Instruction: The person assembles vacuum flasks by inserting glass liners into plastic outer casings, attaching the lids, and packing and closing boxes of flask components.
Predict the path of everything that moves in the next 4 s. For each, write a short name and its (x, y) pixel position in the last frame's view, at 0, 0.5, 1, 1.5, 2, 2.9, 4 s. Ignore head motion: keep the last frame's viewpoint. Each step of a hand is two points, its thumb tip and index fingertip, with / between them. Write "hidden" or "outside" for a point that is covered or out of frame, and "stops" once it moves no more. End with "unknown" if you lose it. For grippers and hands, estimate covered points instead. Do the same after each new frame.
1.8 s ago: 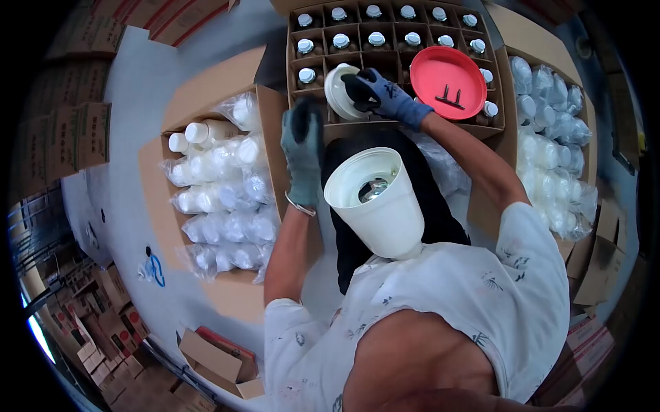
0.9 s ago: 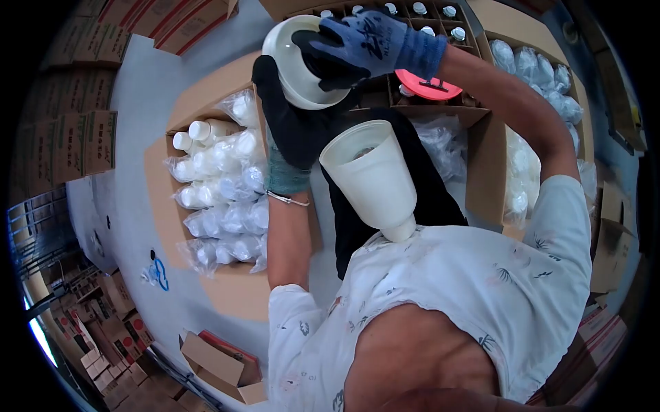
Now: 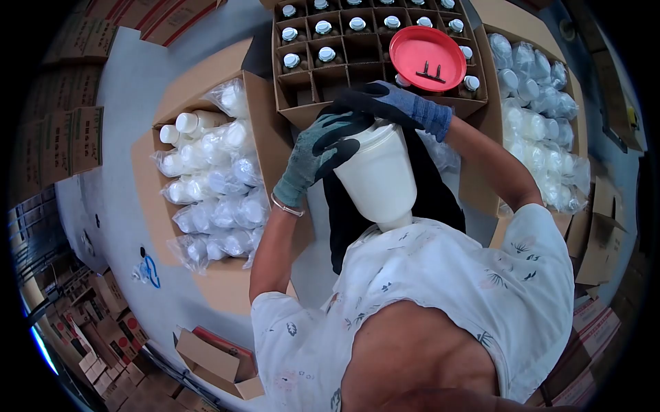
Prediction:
white flask casing with handle: (378, 175) (399, 183) (403, 207) (417, 172) (423, 152) (354, 134) (328, 166)
round white base cap: (363, 124) (412, 155) (450, 191) (481, 168) (494, 160) (397, 100) (356, 142)
two-pronged metal key: (431, 74) (431, 74) (431, 74) (431, 74) (431, 74) (431, 74) (370, 156)
left hand: (354, 146)/(358, 122) (344, 148)/(341, 128) (383, 188)/(389, 179) (394, 157)/(396, 142) (427, 173)/(445, 158) (311, 123)/(308, 108) (308, 153)/(314, 145)
right hand: (356, 118)/(339, 102) (415, 146)/(390, 125) (448, 184)/(436, 155) (490, 156)/(484, 116) (487, 129)/(454, 118) (416, 74)/(403, 50) (391, 152)/(366, 145)

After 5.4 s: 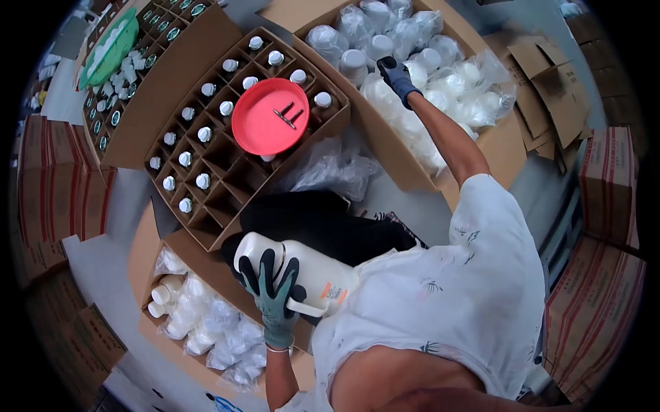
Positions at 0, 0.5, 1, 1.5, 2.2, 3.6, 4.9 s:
white flask casing with handle: (307, 276) (299, 268) (299, 268) (299, 268) (312, 262) (166, 284) (166, 281)
clear plastic bag: hidden (352, 48) (210, 117) (204, 179) (300, 253) (164, 283) (164, 281)
white flask casing with handle: (167, 289) (167, 289) (167, 289) (167, 289) (167, 289) (167, 289) (287, 227)
white cup lid: (161, 295) (161, 295) (161, 295) (161, 295) (161, 295) (161, 295) (359, 233)
left hand: (302, 286)/(291, 264) (250, 302)/(219, 289) (235, 190)/(192, 157) (203, 222)/(184, 216) (316, 333)/(305, 320) (159, 291)/(164, 291) (234, 287)/(226, 272)
right hand: (373, 64)/(375, 64) (328, 49)/(335, 45) (167, 31)/(148, 52) (212, 195)/(186, 171) (378, 272)/(366, 264) (214, 284)/(205, 286) (228, 222)/(218, 217)

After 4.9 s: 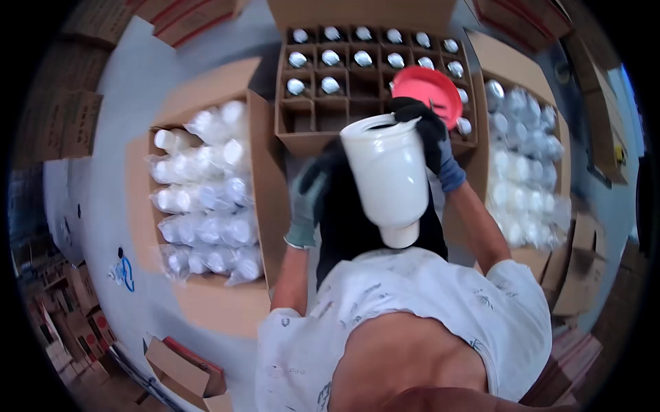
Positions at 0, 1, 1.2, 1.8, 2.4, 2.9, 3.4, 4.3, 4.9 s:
white flask casing with handle: (389, 177) (378, 206) (372, 204) (367, 190) (371, 196) (371, 196) (371, 196) (371, 196) (350, 232)
round white base cap: (379, 126) (377, 180) (372, 192) (365, 140) (356, 96) (331, 76) (339, 100) (352, 110) (362, 118)
silvery glass liner: (330, 87) (330, 87) (330, 87) (330, 87) (330, 87) (330, 87) (329, 86) (324, 69) hidden
left hand: (326, 177)/(327, 159) (297, 176)/(308, 163) (331, 179)/(333, 155) (308, 138)/(315, 127) (355, 95)/(339, 73) (343, 91)/(327, 69) (329, 108)/(330, 103) (319, 89)/(293, 63) (327, 233)/(314, 211)
right hand: (411, 128)/(404, 116) (425, 152)/(420, 127) (419, 173)/(398, 144) (397, 133)/(384, 107) (357, 89)/(346, 87) (338, 85)/(337, 74) (338, 91)/(336, 81) (347, 103)/(333, 65) (403, 263)/(407, 216)

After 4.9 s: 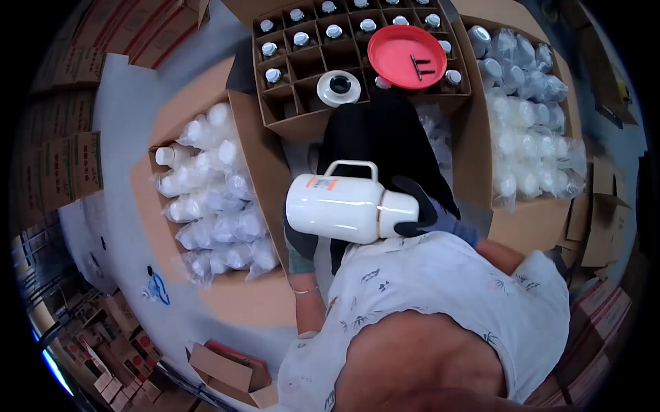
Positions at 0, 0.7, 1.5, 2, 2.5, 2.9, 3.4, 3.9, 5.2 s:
white flask casing with handle: (345, 208) (319, 181) (311, 177) (318, 179) (313, 179) (342, 180) (351, 181) (365, 197) (406, 201)
round white base cap: (338, 89) (338, 89) (338, 89) (338, 89) (338, 89) (334, 89) (313, 45) (347, 149) (449, 188)
white cup lid: (398, 213) (393, 221) (380, 199) (366, 185) (378, 196) (357, 222) (367, 231) (379, 241) hidden
left hand: (322, 212)/(305, 193) (308, 193)/(299, 172) (311, 199)/(306, 182) (302, 191)/(297, 176) (264, 166)/(268, 150) (359, 152)/(345, 142) (337, 73)/(302, 36) (348, 180)/(353, 143) (372, 190)/(371, 177)
right hand: (398, 233)/(397, 182) (339, 189)/(317, 128) (379, 220)/(383, 181) (364, 171)/(358, 144) (390, 213)/(377, 177) (345, 95)/(328, 82) (321, 53)/(315, 31) (365, 103)/(349, 95) (432, 174)/(419, 153)

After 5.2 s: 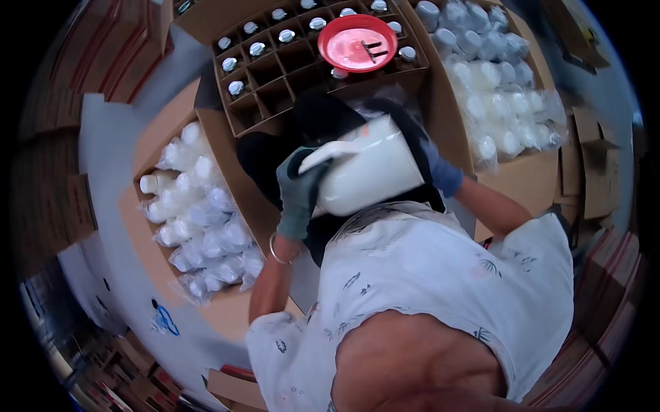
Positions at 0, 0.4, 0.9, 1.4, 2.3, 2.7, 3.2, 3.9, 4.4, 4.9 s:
two-pronged metal key: (372, 51) (372, 51) (372, 51) (351, 40) (327, 74) (308, 104) (322, 66) (331, 41) stops
white flask casing with handle: (366, 168) (360, 129) (308, 127) (278, 153) (275, 137) (287, 147) (282, 121) (330, 163) (335, 168) (335, 168)
round white base cap: (410, 147) (421, 119) (341, 95) (287, 120) (314, 109) (294, 112) (335, 99) hidden hidden hidden
white cup lid: hidden (276, 147) (264, 178) (257, 197) (204, 191) (268, 208) (281, 169) (304, 108) (307, 121) (307, 121)
clear plastic bag: hidden hidden hidden hidden hidden hidden hidden (469, 38) outside (282, 1)
left hand: (330, 165)/(327, 152) (341, 131)/(338, 115) (261, 127)/(258, 119) (231, 150)/(240, 144) (246, 154)/(242, 145) (229, 150)/(242, 142) (254, 132)/(253, 120) (338, 143)/(282, 99) (230, 114)/(240, 107) (314, 49)/(280, 21)
right hand: (390, 137)/(373, 121) (395, 109)/(388, 81) (343, 59)/(333, 44) (351, 43)/(348, 39) (314, 98)/(308, 104) (317, 100)/(285, 86) (328, 84)/(319, 86) (452, 32)/(467, 28) (436, 3)/outside outside

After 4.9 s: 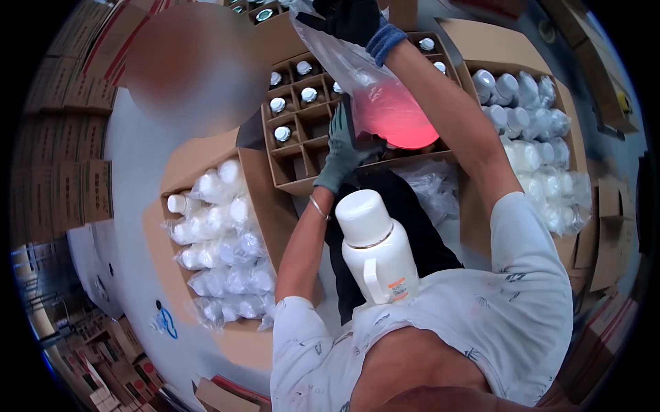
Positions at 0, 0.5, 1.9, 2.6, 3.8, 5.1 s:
white flask casing with handle: (378, 252) (378, 252) (378, 252) (378, 252) (173, 238) (183, 199)
white cup lid: (363, 216) (363, 216) (363, 216) (363, 216) (168, 275) (180, 198)
clear plastic bag: (356, 72) (329, 148) (373, 284) (378, 222) (169, 232) (181, 198)
white flask casing with handle: (183, 204) (183, 204) (183, 204) (183, 204) hidden (150, 210)
left hand: (381, 137)/(350, 97) (299, 156)/(314, 149) (330, 280)/(326, 266) (338, 289)/(334, 273) (193, 255)/(194, 242) (162, 206)/(163, 206)
right hand: outside (383, 133)/(380, 114) (416, 240)/(407, 230) (420, 282)/(419, 270) (260, 225)/(242, 207) (263, 229)/(252, 223)

